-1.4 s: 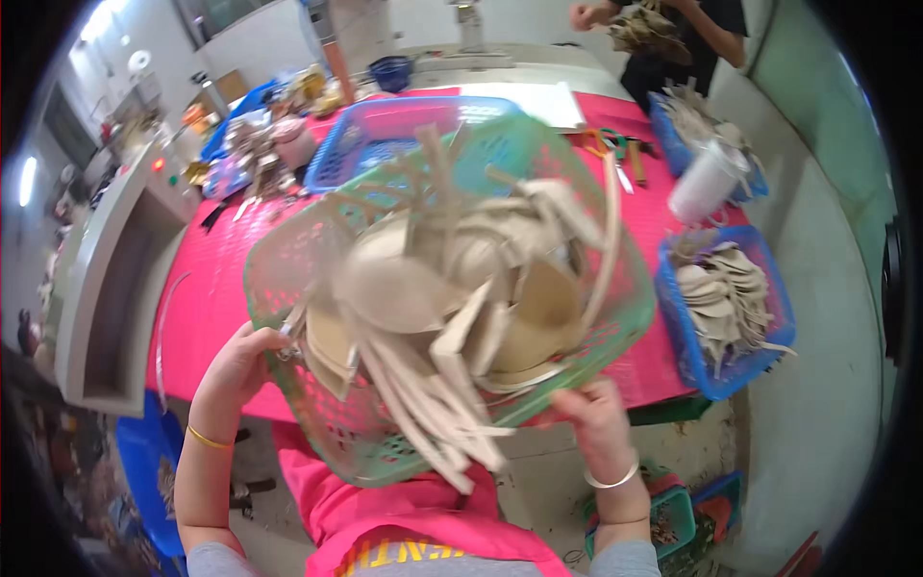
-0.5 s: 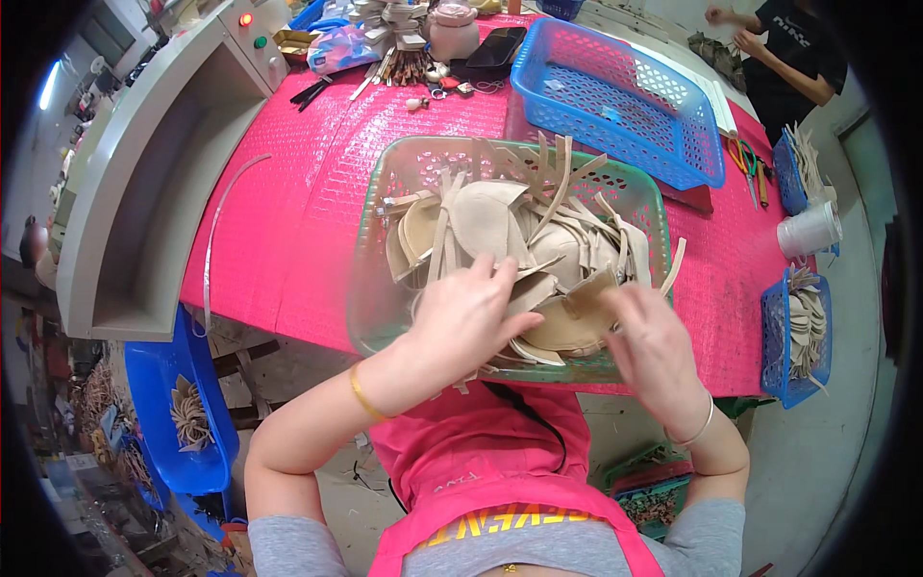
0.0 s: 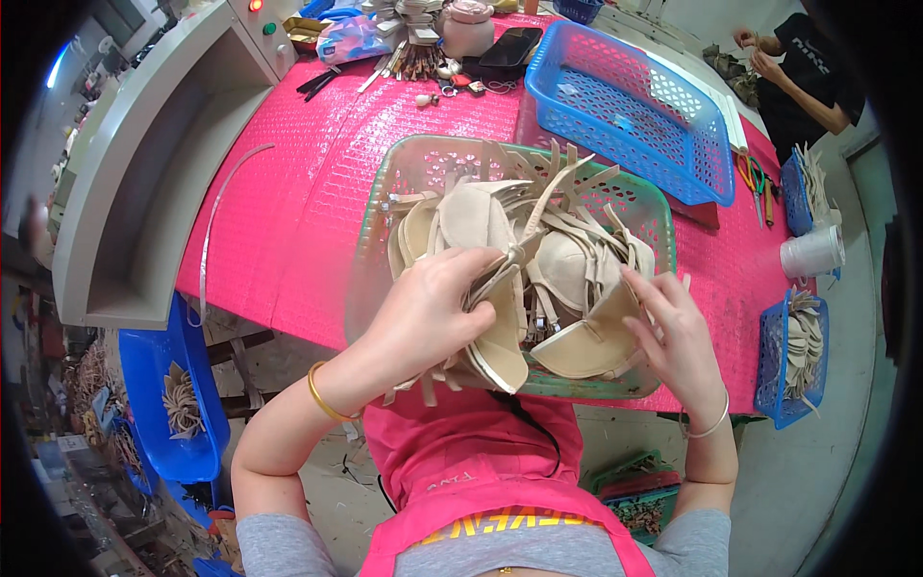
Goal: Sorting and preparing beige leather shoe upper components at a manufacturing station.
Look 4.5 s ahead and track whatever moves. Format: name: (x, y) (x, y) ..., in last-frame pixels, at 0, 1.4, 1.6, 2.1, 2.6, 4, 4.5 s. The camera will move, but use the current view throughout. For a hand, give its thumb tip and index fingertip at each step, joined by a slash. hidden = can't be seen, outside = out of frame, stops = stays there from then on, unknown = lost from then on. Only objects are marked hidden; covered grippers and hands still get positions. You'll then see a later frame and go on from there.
small bunch of beige strapped heel pieces: (498, 325) (523, 247) (537, 252) (554, 235) (329, 19) (361, 141) (361, 141)
small bunch of beige strapped heel pieces: (473, 216) (473, 216) (473, 216) (473, 216) (473, 216) (499, 237) (552, 227)
left hand: (481, 306)/(491, 253) (481, 220)/(509, 204) (509, 255)/(522, 216) (520, 260)/(524, 217) (316, 40)/(315, 26) (470, 278)/(448, 284) (562, 307)/(548, 250)
right hand: (637, 324)/(634, 256) (578, 272)/(584, 172) (572, 280)/(590, 183) (587, 256)/(602, 173) (624, 317)/(598, 293) (528, 271)/(503, 226) (512, 198)/(554, 172)

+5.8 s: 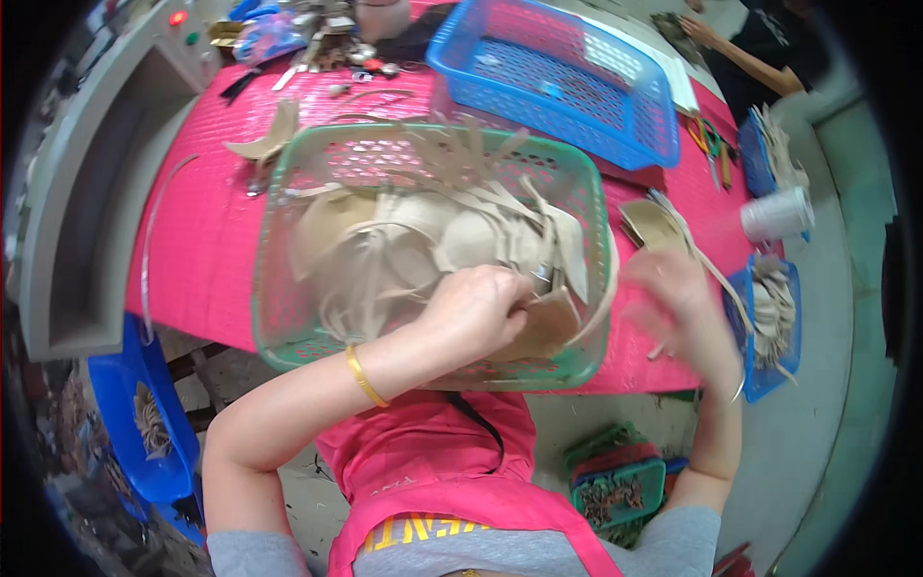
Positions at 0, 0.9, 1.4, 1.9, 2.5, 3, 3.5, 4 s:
beige leather heel piece with strap: (541, 325) (297, 121) (272, 135) (272, 135) (272, 135) (272, 135) (272, 135) hidden
thick stack of beige strapped heel pieces: (490, 242) (490, 242) (512, 255) (514, 274) (545, 292) (551, 281) (227, 21) (280, 130)
left hand: (520, 312)/(518, 300) (285, 132)/(296, 108) (471, 265)/(448, 290) (461, 267)/(457, 270) (528, 274)/(542, 264) (547, 267)/(542, 222) (253, 52)/(254, 9) (304, 183)/(303, 138)
right hand: (634, 310)/(639, 274) (546, 206)/(532, 179) (562, 224)/(591, 208) (560, 287)/(575, 229) (573, 299)/(580, 253) (707, 302)/(711, 240) (632, 292)/(618, 288) (403, 161)/(378, 140)

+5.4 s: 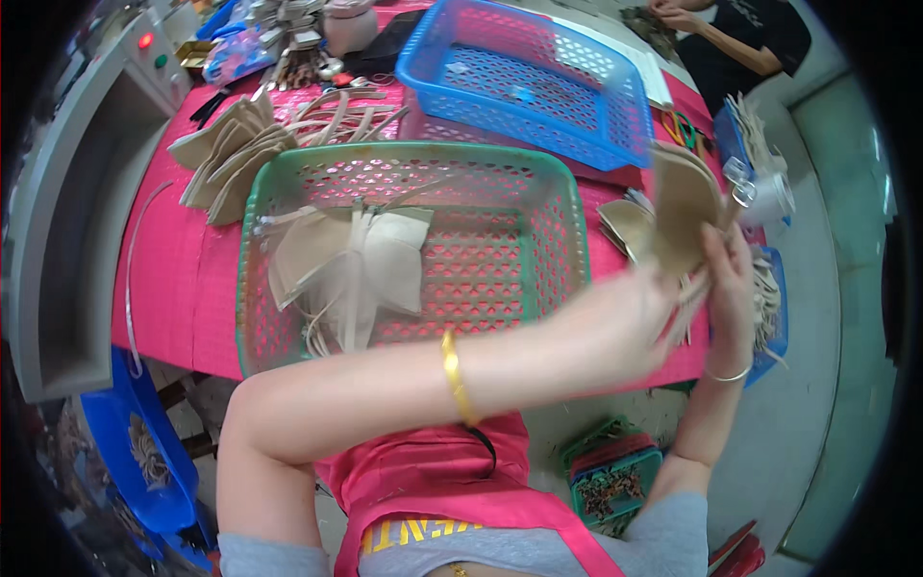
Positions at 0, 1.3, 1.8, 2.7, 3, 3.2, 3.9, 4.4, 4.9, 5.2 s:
green plastic basket: (415, 263) (415, 263) (415, 263) (415, 263) (415, 263) (415, 263) (415, 263) (415, 263) (449, 274) (486, 19)
thick stack of beige strapped heel pieces: (238, 159) (238, 159) (238, 159) (238, 159) (238, 159) (238, 159) (238, 159) (238, 159) (248, 132) (250, 141)
small bunch of beige strapped heel pieces: (389, 260) (587, 248) (598, 225) (583, 270) (652, 227) (622, 231) stops
small bunch of beige strapped heel pieces: (306, 252) (335, 239) (345, 238) (554, 294) (653, 238) (619, 236) hidden hidden hidden hidden
beige leather heel piece with strap: hidden (356, 308) (356, 308) (380, 293) (387, 289) (346, 273) (213, 147) (242, 163) hidden hidden
left hand: (662, 333)/(665, 299) (314, 276)/(288, 272) (323, 261)/(303, 243) (504, 246)/(547, 191) (383, 320)/(390, 258) (351, 271)/(368, 241) (225, 203)/(225, 176) (168, 174)/(167, 150) (292, 186)/(288, 153) (275, 200)/(278, 171)
right hand: (706, 228)/(696, 201) (606, 239)/(584, 200) (620, 207)/(599, 142) (626, 249)/(614, 185) (691, 209)/(691, 196) (651, 202)/(658, 178) (272, 128)/(275, 119) (279, 145)/(294, 132) (556, 423)/(522, 390) (635, 106)/(628, 84)

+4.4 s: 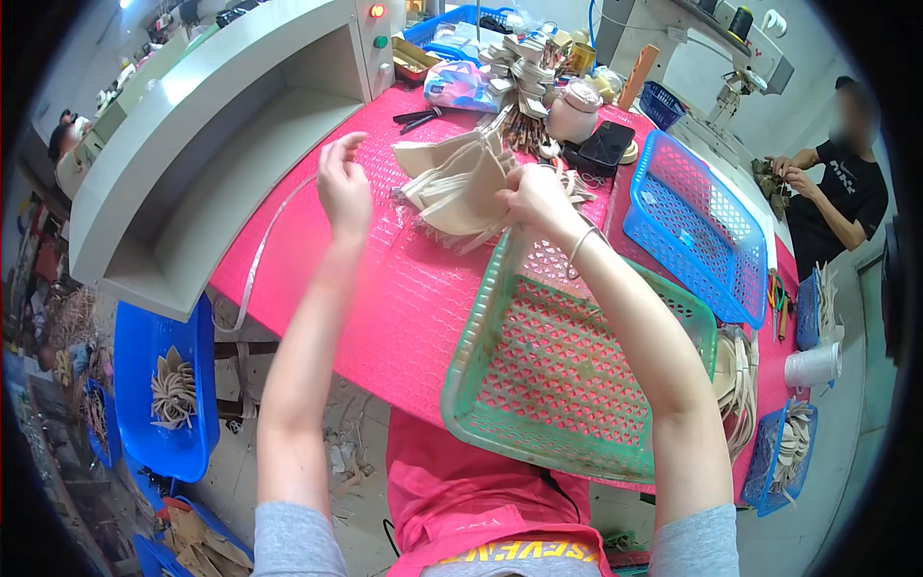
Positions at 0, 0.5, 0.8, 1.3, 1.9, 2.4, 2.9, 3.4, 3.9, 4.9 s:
green plastic basket: (577, 358) (592, 367) (705, 183) (702, 227) stops
thick stack of beige strapped heel pieces: (454, 188) (471, 169) (460, 175) (463, 182) (550, 262) (565, 242) stops
beige leather heel piece with strap: (469, 199) hidden hidden hidden hidden (565, 295) (500, 323) (475, 338) (471, 357) (460, 353)
left hand: (373, 161)/(381, 137) (494, 240)/(505, 209) (463, 242)/(479, 219) (504, 274)/(511, 220) (543, 324)/(578, 284) (549, 350)/(555, 349) (444, 316)/(438, 305) (406, 305)/(402, 286) (412, 320)/(416, 304) (411, 356)/(417, 336)
right hand: (496, 197)/(509, 191) (657, 501)/(646, 472) (782, 298)/(784, 283) (543, 169)/(534, 134) (590, 207)/(578, 207) (568, 326)/(568, 315) (545, 360)/(534, 342) (527, 472)/(505, 457) (523, 384)/(514, 384) (442, 376)/(436, 371)

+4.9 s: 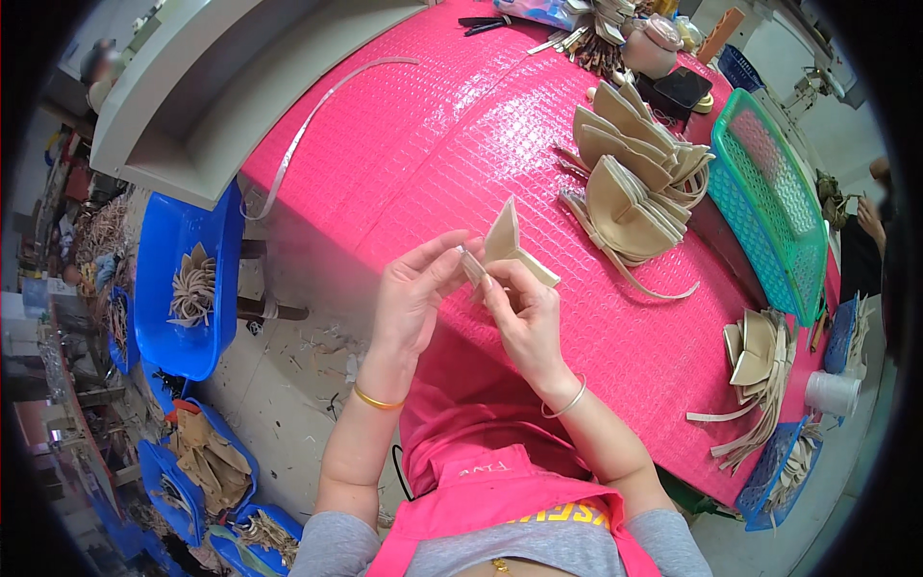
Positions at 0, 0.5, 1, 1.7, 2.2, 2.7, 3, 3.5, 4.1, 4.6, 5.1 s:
beige leather heel piece with strap: (511, 252) (502, 239) (536, 323) (557, 284) (553, 302) (531, 292) (536, 289) (509, 310) (419, 159) (401, 135) (401, 135)
beige leather heel piece with strap: (623, 216) (623, 216) (623, 216) (623, 216) (623, 216) (623, 216) (623, 216) (623, 216) (620, 216) (602, 236) (576, 241)
left hand: (453, 253)/(462, 232) (454, 253)/(461, 240) (527, 294)/(538, 287) (534, 301)/(556, 301) (528, 320)/(542, 311) (516, 315)/(520, 285) (506, 305)/(514, 278) (502, 312)/(510, 294) (398, 146)/(407, 126) (564, 215)/(555, 197) (514, 201)/(517, 185)
right hand: (482, 281)/(477, 275) (499, 269)/(479, 271) (549, 280)/(554, 264) (562, 353)/(569, 345) (568, 291)/(564, 294) (563, 300)/(558, 305) (543, 303)/(548, 318) (530, 255)/(516, 264) (623, 286)/(635, 272) (587, 356)/(585, 326) (565, 339)/(562, 320)

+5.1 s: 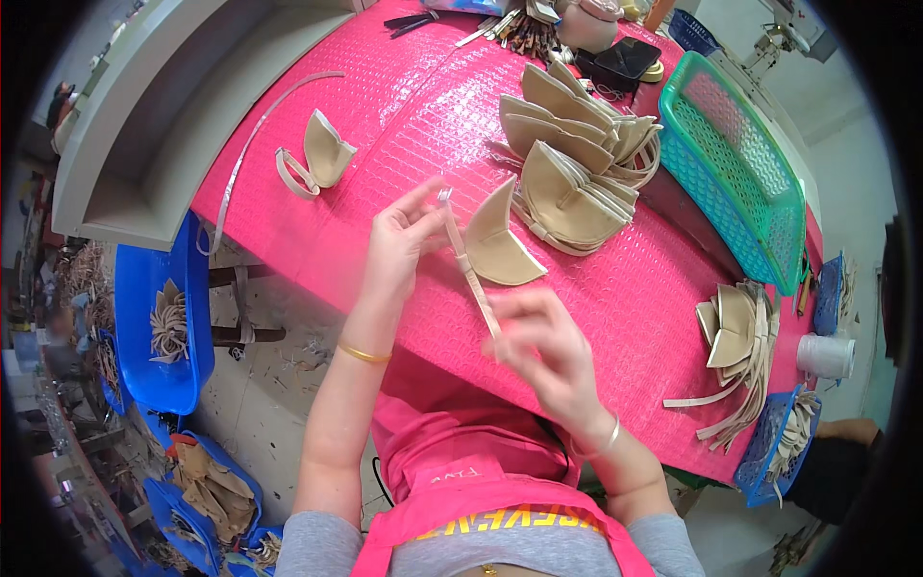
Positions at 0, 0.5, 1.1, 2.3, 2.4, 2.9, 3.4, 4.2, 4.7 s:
beige leather heel piece with strap: (498, 245) (464, 248) (458, 243) (475, 277) (503, 286) (539, 323) (491, 308) (549, 317) (431, 256)
left hand: (441, 207)/(445, 189) (425, 222)/(440, 216) (441, 259)/(447, 237) (388, 235)/(434, 242) (427, 256)/(463, 264) (489, 297)/(527, 303) (473, 305)/(501, 310) (457, 325)/(472, 315) (378, 240)/(387, 225)
right hand: (497, 350)/(491, 331) (452, 241)/(449, 244) (451, 268)/(453, 240) (662, 483)/(660, 490) (631, 474)/(624, 476) (522, 329)/(527, 290) (501, 379)/(491, 369) (554, 349)/(551, 336) (681, 487)/(672, 496)

